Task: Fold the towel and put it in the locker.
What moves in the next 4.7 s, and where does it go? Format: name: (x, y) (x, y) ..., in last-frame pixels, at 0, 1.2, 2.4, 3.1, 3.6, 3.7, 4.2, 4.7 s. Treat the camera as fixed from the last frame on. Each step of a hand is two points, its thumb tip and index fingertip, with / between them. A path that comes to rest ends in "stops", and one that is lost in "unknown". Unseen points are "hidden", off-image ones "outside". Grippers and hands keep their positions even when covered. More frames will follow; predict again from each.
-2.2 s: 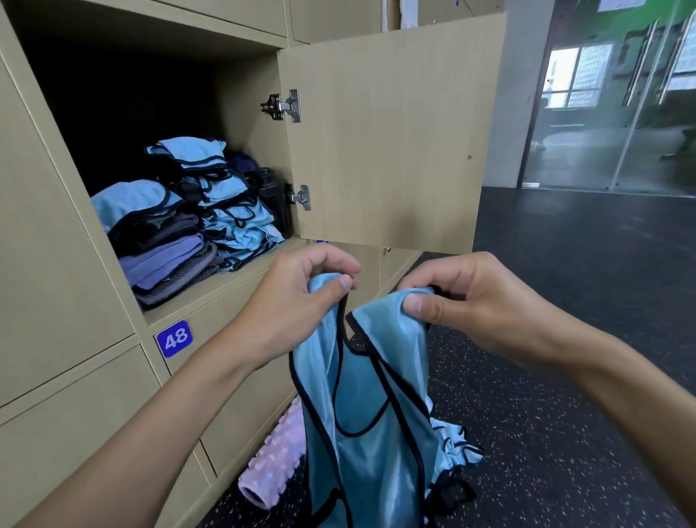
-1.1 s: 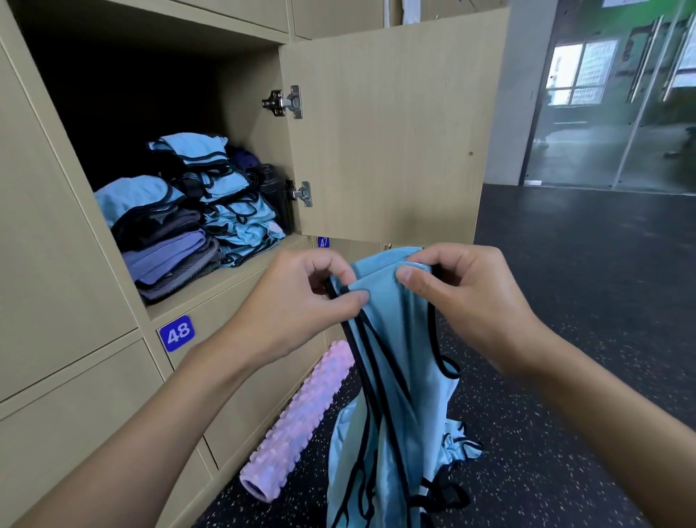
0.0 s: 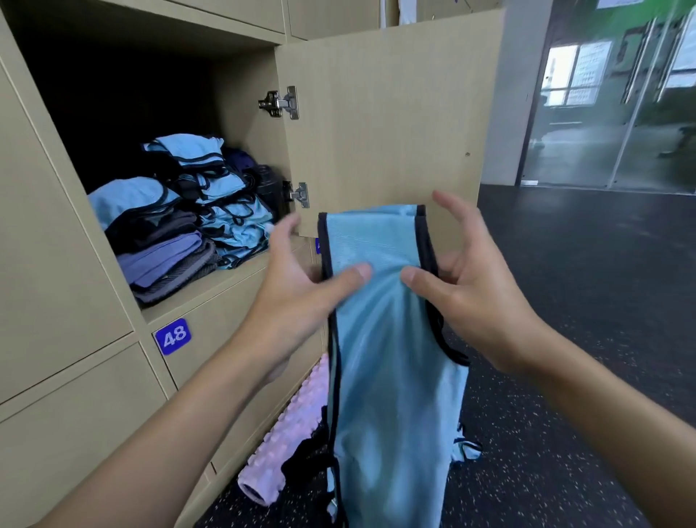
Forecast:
light blue vest with black trim: (391, 365) (419, 386) (395, 378) (402, 384) (371, 372) (381, 372) (391, 388) (401, 380)
left hand: (362, 268)/(310, 215) (397, 294)/(370, 240) (375, 301)/(311, 223) (369, 300)/(323, 224) (346, 284)/(310, 238) (358, 297)/(327, 246) (338, 289)/(328, 265) (344, 324)/(344, 272)
right hand: (403, 266)/(432, 187) (404, 299)/(426, 205) (400, 279)/(438, 208) (417, 268)/(460, 207) (390, 295)/(429, 218) (408, 274)/(453, 211) (401, 282)/(434, 233) (423, 284)/(427, 273)

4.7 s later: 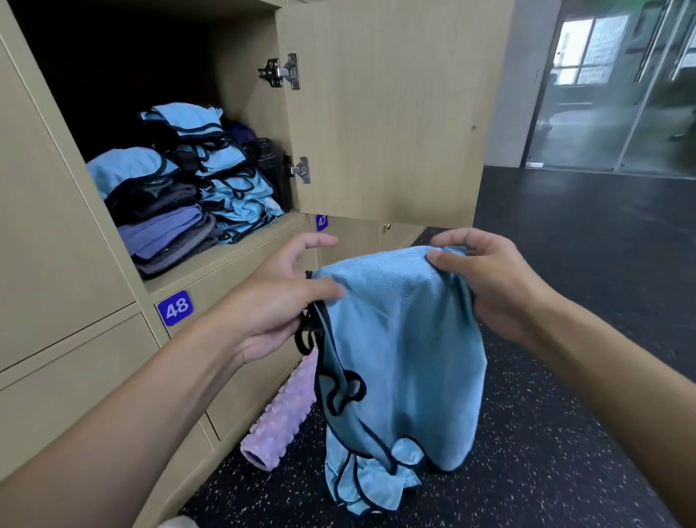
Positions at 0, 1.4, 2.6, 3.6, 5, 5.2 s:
light blue vest with black trim: (400, 348) (375, 352) (392, 346) (380, 328) (382, 276) (383, 270)
left hand: (345, 293)/(346, 243) (338, 265)/(314, 290) (393, 287)/(330, 224) (383, 290)/(358, 221) (376, 303)/(357, 211) (380, 294)/(365, 224)
right hand: (424, 255)/(429, 244) (411, 279)/(424, 290) (383, 261)/(422, 217) (390, 269)/(379, 246) (391, 301)/(378, 244) (398, 283)/(389, 263)

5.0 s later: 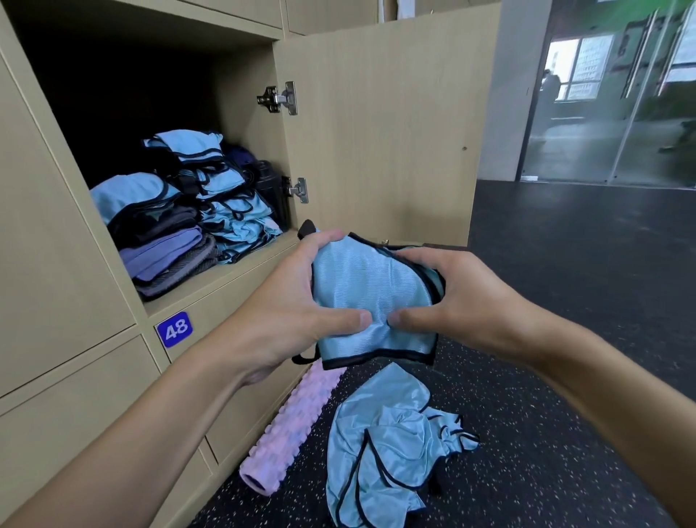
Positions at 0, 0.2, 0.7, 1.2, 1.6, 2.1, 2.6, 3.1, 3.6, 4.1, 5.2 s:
light blue vest with black trim: (375, 299) (377, 294) (289, 235) (222, 164) (147, 131) (118, 163) (120, 164) (114, 169) (110, 159) (113, 167) (113, 167)
light blue vest with black trim: (383, 452) (383, 452) (383, 452) hidden hidden hidden hidden hidden hidden hidden (396, 420)
left hand: (370, 325)/(352, 234) (374, 315)/(359, 246) (281, 241)/(275, 223) (225, 174)/(190, 156) (145, 139)/(124, 128) (109, 159)/(57, 159) (139, 168)/(103, 156) (134, 173)/(79, 156) (144, 165)/(93, 144) (211, 173)/(188, 166) (389, 439)/(368, 418)
right hand: (386, 322)/(372, 266) (393, 303)/(383, 284) (310, 244)/(312, 210) (243, 167)/(254, 130) (167, 153)/(158, 97) (138, 167)/(121, 146) (145, 172)/(125, 147) (151, 180)/(126, 147) (153, 171)/(128, 132) (205, 181)/(192, 152) (410, 475)/(407, 463)

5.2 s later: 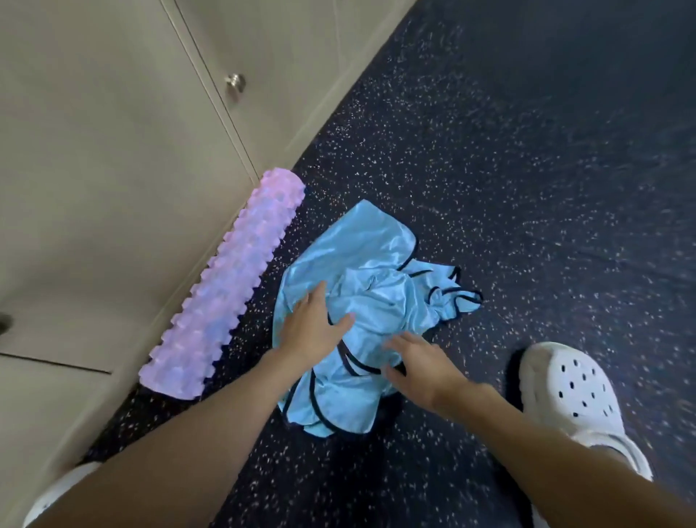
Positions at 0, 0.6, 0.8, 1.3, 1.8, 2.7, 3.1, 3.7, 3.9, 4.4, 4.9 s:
light blue vest with black trim: (353, 327) (329, 311) (288, 293) hidden hidden hidden hidden hidden hidden hidden hidden
left hand: (354, 315)/(324, 286) (301, 224)/(295, 224) (215, 89)/(207, 86) unknown
right hand: (382, 362)/(380, 341) (354, 296)/(379, 228) (284, 207)/(329, 92) unknown

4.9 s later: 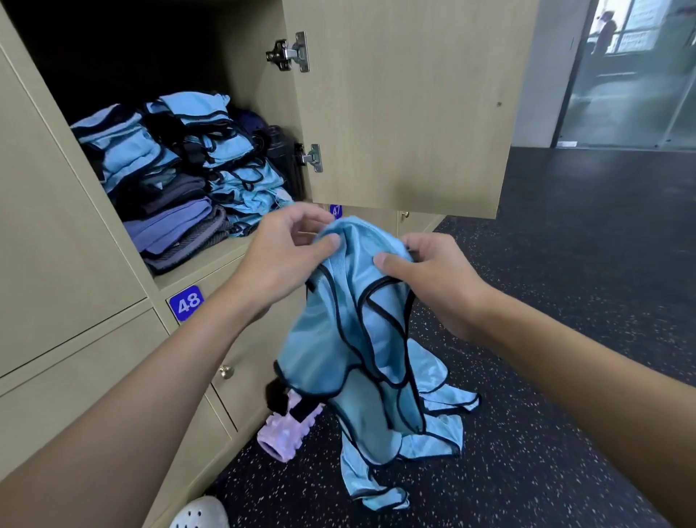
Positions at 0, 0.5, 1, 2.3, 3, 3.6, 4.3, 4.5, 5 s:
light blue vest with black trim: (353, 332) (402, 356) (346, 351) (369, 384) (370, 381) (350, 366) (346, 373) (351, 390) (370, 379)
left hand: (340, 239)/(337, 223) (378, 272)/(373, 257) (337, 232)/(326, 221) (381, 249)/(366, 239) (351, 206)/(348, 223) (309, 209)/(328, 212) (294, 214)/(312, 209) (349, 277)/(340, 234) (299, 275)/(287, 284)
right hand: (376, 258)/(378, 267) (394, 234)/(398, 234) (369, 294)/(375, 245) (369, 254)/(386, 266) (343, 305)/(361, 307) (358, 300)/(374, 306) (360, 338)/(390, 347) (359, 318)/(383, 327) (371, 331)/(377, 332)

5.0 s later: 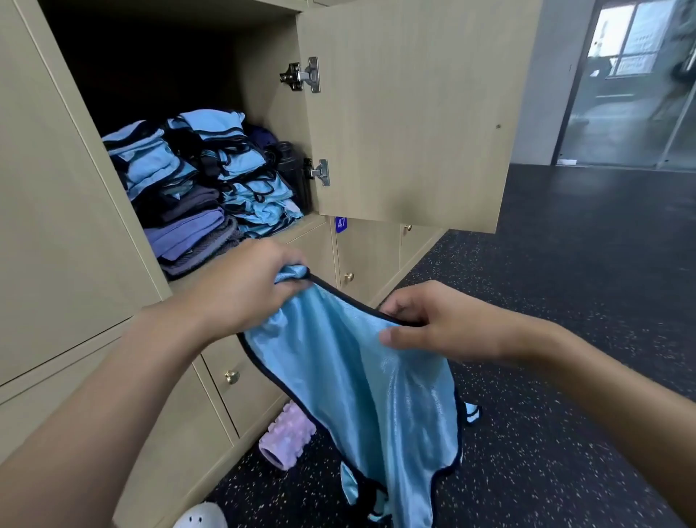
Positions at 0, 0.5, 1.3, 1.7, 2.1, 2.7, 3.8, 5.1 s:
light blue vest with black trim: (375, 381) (380, 416) (379, 396) (375, 395) (373, 383) (377, 381) (369, 400) (393, 397)
left hand: (310, 282)/(298, 290) (380, 336)/(364, 339) (382, 315)/(372, 324) (402, 327)/(411, 315) (393, 298)/(387, 297) (379, 273)/(373, 279) (417, 295)/(399, 281) (368, 257)/(385, 238)
right hand: (376, 335)/(382, 336) (380, 332)/(376, 332) (405, 303)/(397, 276) (405, 298)/(394, 265) (413, 292)/(407, 250) (433, 263)/(421, 251) (415, 298)/(384, 265) (384, 298)/(382, 303)

